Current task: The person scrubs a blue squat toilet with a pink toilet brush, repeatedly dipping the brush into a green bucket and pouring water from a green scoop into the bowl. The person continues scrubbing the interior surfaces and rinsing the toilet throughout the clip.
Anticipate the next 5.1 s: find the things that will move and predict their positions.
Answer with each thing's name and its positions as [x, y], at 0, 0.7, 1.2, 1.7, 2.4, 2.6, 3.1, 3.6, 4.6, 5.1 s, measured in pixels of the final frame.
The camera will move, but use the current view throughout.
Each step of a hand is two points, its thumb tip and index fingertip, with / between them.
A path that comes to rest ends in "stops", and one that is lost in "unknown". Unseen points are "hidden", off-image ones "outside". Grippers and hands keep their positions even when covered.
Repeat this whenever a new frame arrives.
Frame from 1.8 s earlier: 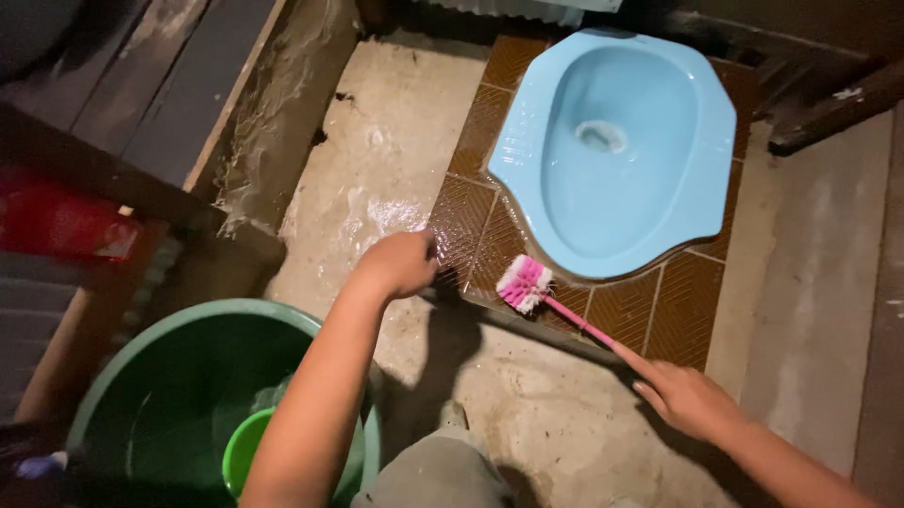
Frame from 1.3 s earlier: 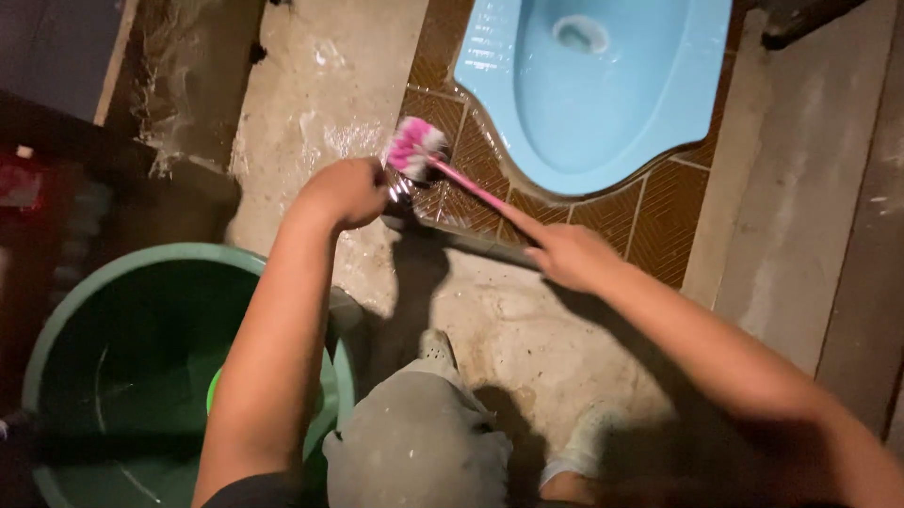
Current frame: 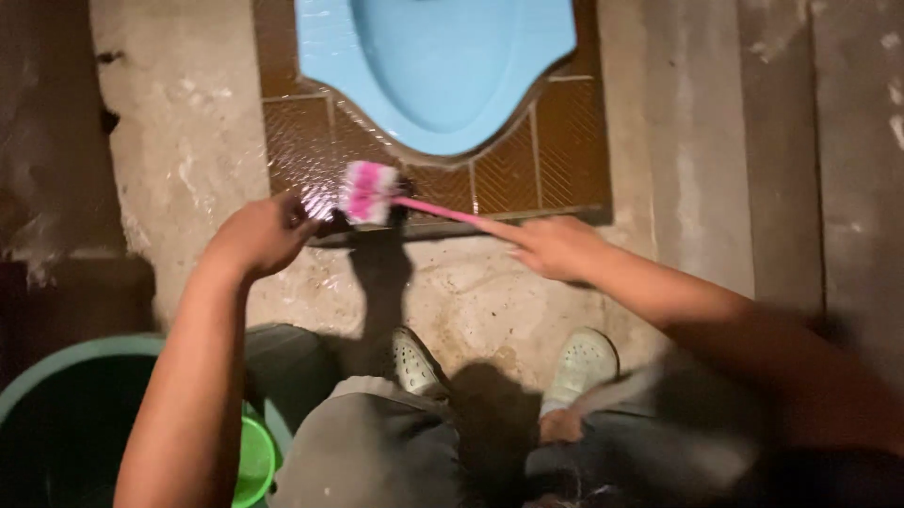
pink toilet brush: [428, 209] [563, 214] [581, 213] [617, 204] [579, 187] [640, 115] [571, 66] [570, 10] outside outside
left hand: [315, 224]/[302, 221] [445, 198]/[427, 186] [466, 205]/[449, 204] [464, 201]/[453, 180] [427, 83]/[410, 78] [409, 113]/[393, 106] [416, 72]/[405, 75] [424, 66]/[413, 71] [417, 74]/[406, 78] [413, 76]/[402, 77]
right hand: [509, 255]/[472, 222] [620, 279]/[599, 246] [631, 281]/[613, 247] [653, 293]/[645, 258] [633, 262]/[609, 223] [667, 209]/[654, 159] [627, 154]/[610, 108] [609, 102]/[595, 52] [577, 24]/outside [575, 16]/outside

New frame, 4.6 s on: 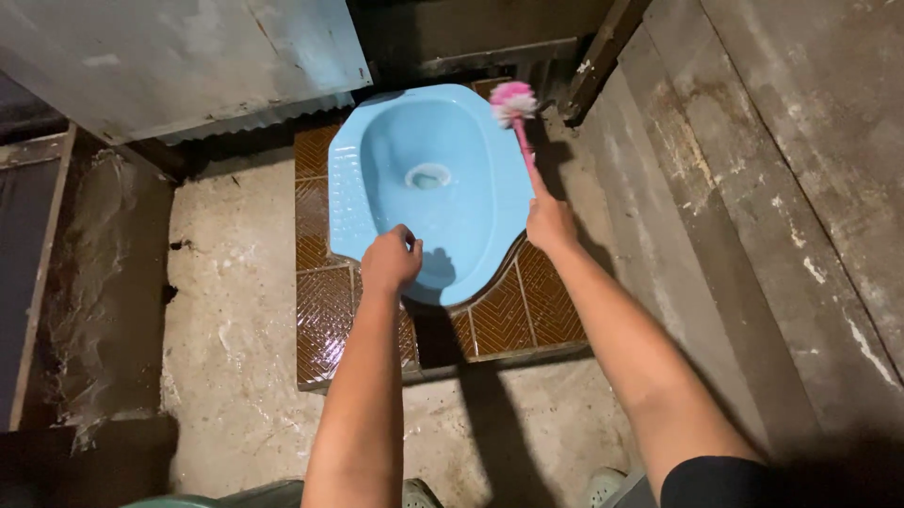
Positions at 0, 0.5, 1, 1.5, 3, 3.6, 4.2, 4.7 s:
pink toilet brush: [525, 147] [515, 145] [528, 147] [529, 182] [521, 114] [522, 127] [537, 129] [507, 107]
left hand: [419, 243]/[411, 246] [417, 244]/[409, 245] [427, 238]/[419, 239] [404, 240]/[395, 241] [439, 221]/[432, 220] [441, 219]/[432, 218] [423, 216]/[414, 214] [419, 228]/[408, 225]
right hand: [536, 203]/[530, 167] [532, 200]/[519, 162] [551, 203]/[537, 160] [564, 239]/[546, 206] [543, 156]/[531, 126] [532, 167]/[524, 128] [563, 168]/[553, 145] [529, 138]/[509, 109]

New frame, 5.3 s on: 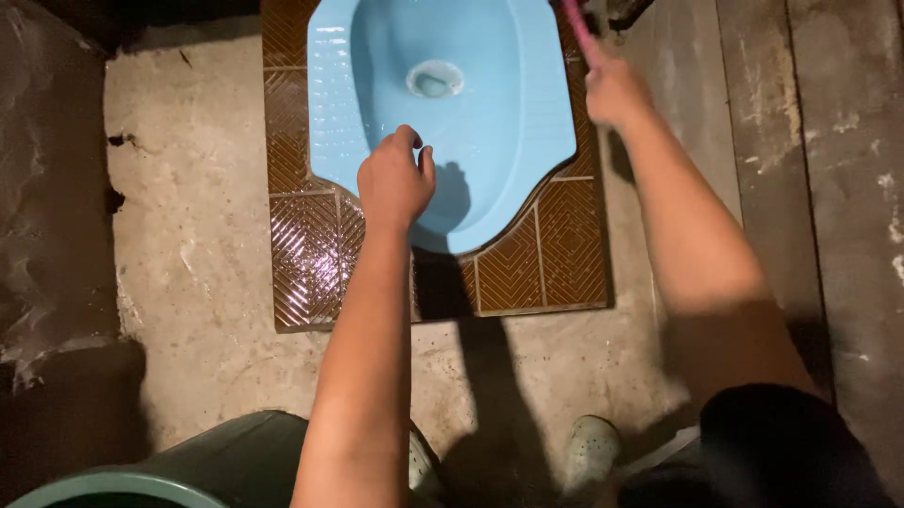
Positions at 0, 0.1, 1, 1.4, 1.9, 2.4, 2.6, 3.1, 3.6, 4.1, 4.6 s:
pink toilet brush: [576, 21] [584, 24] [625, 174] [602, 296] [584, 290] [592, 317] [615, 318] [450, 320] [486, 307] [481, 310] [383, 315]
left hand: [425, 149]/[414, 149] [427, 150]/[416, 149] [426, 140]/[411, 138] [416, 149]/[403, 150] [338, 172]/[331, 180] [405, 246]/[383, 225] [366, 333]/[356, 312] [261, 326]/[254, 311] [258, 324]/[247, 313] [222, 314]/[209, 308] [202, 317]/[196, 315]
right hand: [601, 77]/[580, 34] [608, 93]/[601, 48] [645, 242]/[636, 199] [648, 386]/[637, 336] [626, 378]/[616, 330] [640, 390]/[626, 345] [654, 410]/[641, 372] [530, 357]/[494, 331] [583, 352]/[528, 322] [582, 339]/[534, 328] [479, 336]/[431, 323]

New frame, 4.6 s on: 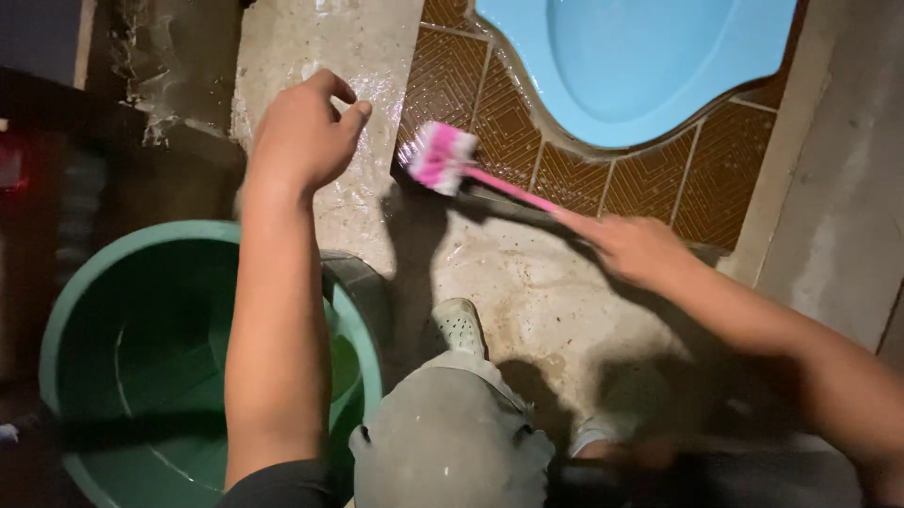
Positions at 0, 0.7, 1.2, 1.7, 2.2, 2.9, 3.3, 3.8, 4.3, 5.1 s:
pink toilet brush: [503, 186] [531, 110] [482, 57] outside outside outside outside outside outside outside
left hand: [364, 105]/[351, 106] [398, 64]/[381, 43] [368, 59]/[353, 57] [381, 65]/[373, 58] [392, 69]/[384, 64] [382, 68]/[370, 60] [397, 78]/[387, 70] [443, 103]/[437, 86] [447, 99]/[439, 82] [453, 132]/[443, 104]
right hand: [597, 238]/[550, 209] [596, 203]/[574, 139] [539, 153]/[525, 95] outside [501, 19]/outside [568, 82]/[552, 31] [556, 15]/outside outside [557, 103]/[553, 33] [557, 72]/outside

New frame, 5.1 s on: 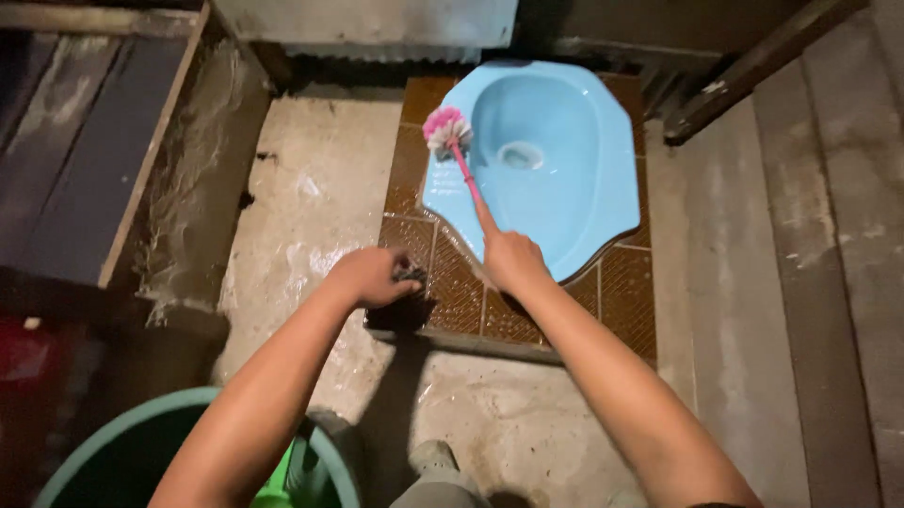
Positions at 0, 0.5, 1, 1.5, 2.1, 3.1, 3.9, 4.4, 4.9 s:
pink toilet brush: [465, 171] [474, 226] [459, 214] [500, 217] [554, 264] [595, 262] [567, 186] [518, 148] [558, 120]
left hand: [417, 286]/[407, 266] [420, 284]/[408, 275] [405, 277]/[390, 273] [406, 270]/[396, 260] [403, 251]/[392, 240] [469, 227]/[465, 223] [478, 229]/[469, 231] [473, 216]/[461, 221] [465, 214]/[450, 219]
right hand: [485, 241]/[476, 196] [516, 307]/[496, 268] [516, 288]/[489, 250] [549, 295]/[521, 256] [590, 331]/[573, 286] [636, 300]/[598, 265] [560, 229]/[562, 195] [511, 190]/[516, 165] [555, 160]/[561, 126]

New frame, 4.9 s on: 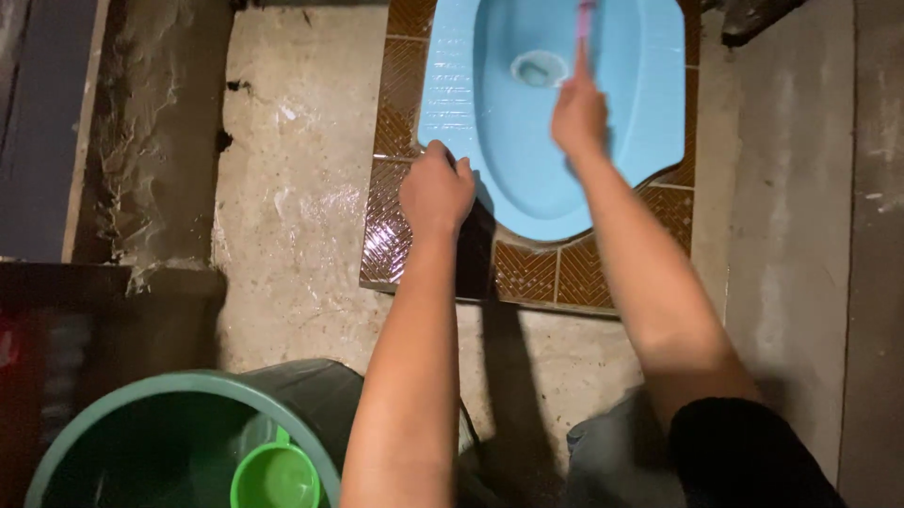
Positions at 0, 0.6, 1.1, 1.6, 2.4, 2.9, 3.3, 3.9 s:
pink toilet brush: [583, 25] [583, 11] [526, 36] [501, 80] [600, 167] [648, 180] [656, 209] [674, 187]
left hand: [462, 160]/[445, 166] [438, 162]/[427, 164] [449, 155]/[436, 161] [457, 148]/[445, 157] [489, 168]/[471, 170] [473, 174]/[457, 175] stops
right hand: [576, 83]/[586, 35] [586, 71]/[588, 21] [541, 115]/[536, 64] [543, 168]/[523, 126] [627, 238]/[604, 189] [683, 240]/[661, 200] [709, 270]/[669, 232] [720, 251]/[692, 210]

